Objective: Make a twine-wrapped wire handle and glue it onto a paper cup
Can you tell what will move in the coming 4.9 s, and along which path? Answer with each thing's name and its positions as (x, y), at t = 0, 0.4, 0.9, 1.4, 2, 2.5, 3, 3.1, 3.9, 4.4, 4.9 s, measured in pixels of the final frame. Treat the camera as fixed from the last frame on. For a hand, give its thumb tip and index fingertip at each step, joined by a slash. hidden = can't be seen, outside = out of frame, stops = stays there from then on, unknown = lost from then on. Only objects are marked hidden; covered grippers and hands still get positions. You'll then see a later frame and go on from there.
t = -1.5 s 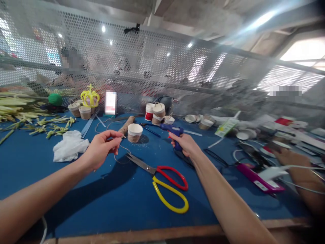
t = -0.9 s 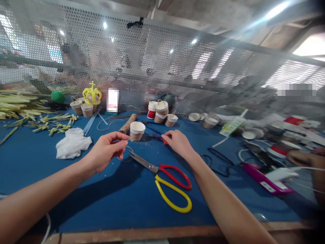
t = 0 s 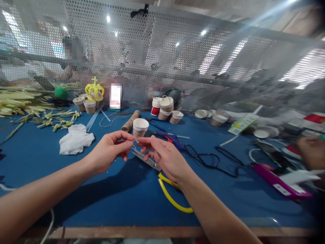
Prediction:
twine-wrapped wire: (136, 142) (136, 144) (144, 157) (140, 146) (136, 144) (137, 143) (137, 144) (136, 144) (136, 148) stops
left hand: (136, 142)/(134, 141) (137, 144)/(135, 144) (143, 157)/(142, 156) (139, 146)/(138, 146) (137, 144)/(135, 143) (136, 144)/(134, 142) (137, 145)/(136, 147) (137, 145)/(134, 149) (139, 149)/(131, 149) (140, 145)/(134, 153) (139, 146)/(133, 152)
right hand: (150, 137)/(138, 141) (147, 139)/(137, 143) (145, 148)/(145, 151) (151, 143)/(140, 146) (147, 142)/(137, 142) (147, 144)/(136, 144) (148, 143)/(137, 145) (148, 143)/(137, 144) (146, 145)/(135, 145) (149, 144)/(136, 144) (149, 143)/(136, 143)

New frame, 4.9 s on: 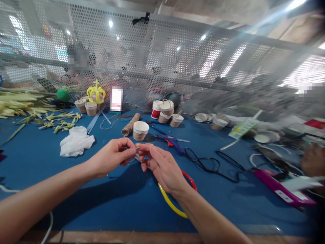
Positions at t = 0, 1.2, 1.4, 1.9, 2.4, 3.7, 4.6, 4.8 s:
twine-wrapped wire: (137, 150) (138, 153) (138, 154) (136, 156) (141, 155) (137, 148) stops
left hand: (139, 148)/(133, 155) (140, 154)/(132, 155) (140, 155)/(132, 155) (141, 159)/(133, 153) (141, 156)/(136, 164) (135, 148)/(135, 153) stops
right hand: (149, 146)/(137, 145) (141, 152)/(133, 146) (139, 153)/(133, 148) (138, 154)/(136, 153) (143, 151)/(141, 153) (144, 150)/(138, 143) (143, 150)/(136, 143) (145, 147)/(143, 147)

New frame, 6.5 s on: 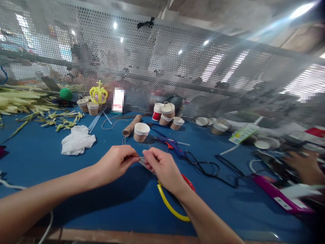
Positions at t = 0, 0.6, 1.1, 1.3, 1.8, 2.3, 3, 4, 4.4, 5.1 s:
twine-wrapped wire: (141, 158) (142, 159) (144, 148) (144, 156) (142, 165) (145, 158) (143, 150) (143, 153) (147, 152) (143, 153)
brown twine spool: (132, 125) (132, 125) (132, 125) (132, 125) (138, 120) (144, 118) stops
left hand: (138, 159)/(137, 164) (140, 159)/(136, 169) (131, 144)/(128, 146) (127, 138)/(119, 139) (131, 124)/(129, 123) (135, 119)/(134, 118) (144, 157)/(140, 161) (143, 157)/(140, 164) (148, 156)/(145, 163) (144, 150)/(141, 161)
right hand: (143, 150)/(146, 163) (147, 147)/(147, 161) (161, 140)/(162, 147) (165, 138)/(167, 146) (156, 145)/(159, 153) (159, 142)/(161, 149) (149, 149)/(147, 140) (148, 150)/(145, 151) (151, 149)/(146, 151) (146, 152)/(148, 153)

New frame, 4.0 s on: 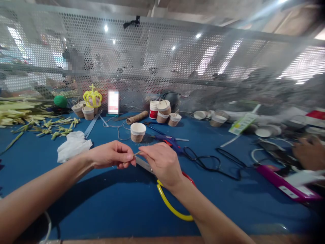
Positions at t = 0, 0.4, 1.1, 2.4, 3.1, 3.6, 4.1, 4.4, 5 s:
twine-wrapped wire: (137, 154) (140, 152) (136, 155) (139, 147) (141, 145) (140, 141) (139, 139) (130, 140) (127, 141)
left hand: (135, 158)/(134, 166) (140, 157)/(139, 165) (135, 151)/(134, 162) (139, 158)/(134, 164) (140, 160)/(137, 166) (139, 153)/(135, 159) (137, 150)/(133, 156) (133, 145)/(132, 151) (129, 137)/(132, 146)
right hand: (141, 151)/(139, 152) (144, 149)/(140, 152) (139, 153)/(141, 154) (147, 146)/(145, 144) (148, 145)/(144, 145) (148, 144)/(146, 149) (149, 143)/(146, 148) (146, 142)/(147, 135) (141, 151)/(141, 148)

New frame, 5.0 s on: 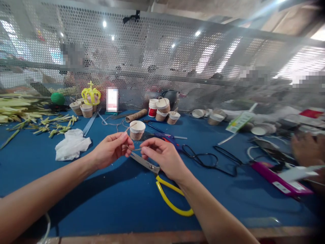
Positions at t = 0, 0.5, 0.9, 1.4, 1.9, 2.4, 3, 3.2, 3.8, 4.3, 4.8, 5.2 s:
twine-wrapped wire: (127, 138) (135, 150) (140, 154) (142, 157) (140, 153) (139, 155) (141, 157) (140, 158) (138, 151) stops
left hand: (129, 134)/(132, 143) (126, 129)/(132, 133) (128, 133)/(129, 139) (129, 139)/(128, 147) (132, 139)/(136, 145) (134, 142)/(137, 146) (129, 137)/(132, 143) (130, 138)/(131, 145) (129, 136)/(133, 139) (133, 142)/(135, 146) stops
right hand: (141, 148)/(141, 145) (149, 140)/(147, 147) (151, 139)/(149, 145) (154, 137)/(151, 145) (152, 138)/(147, 146) (147, 144)/(141, 145) (154, 139)/(154, 147) (153, 141)/(154, 150) (143, 144)/(143, 149) (141, 144)/(141, 147) (143, 144)/(141, 151) (143, 143)/(142, 144)

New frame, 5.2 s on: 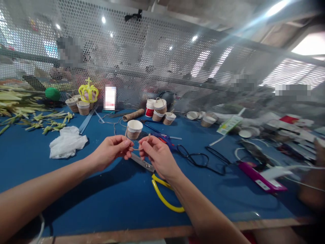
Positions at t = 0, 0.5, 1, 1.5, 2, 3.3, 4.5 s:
blue hot glue gun: (165, 138) (165, 138) (165, 138) (165, 138) (169, 128) (171, 143) (171, 143)
twine-wrapped wire: (136, 150) (137, 151) (137, 149) (125, 139) (121, 135) (130, 136) (130, 136)
left hand: (132, 141)/(133, 146) (130, 139)/(133, 141) (131, 142)/(130, 131) (129, 135)/(129, 138) (126, 130)/(122, 133) (131, 137)/(133, 142) (131, 138)/(133, 142)
right hand: (142, 141)/(141, 143) (145, 139)/(143, 145) (145, 138)/(143, 145) (167, 134)/(167, 137) (171, 137)/(171, 132) (161, 151)/(155, 147) (165, 153)/(155, 147)

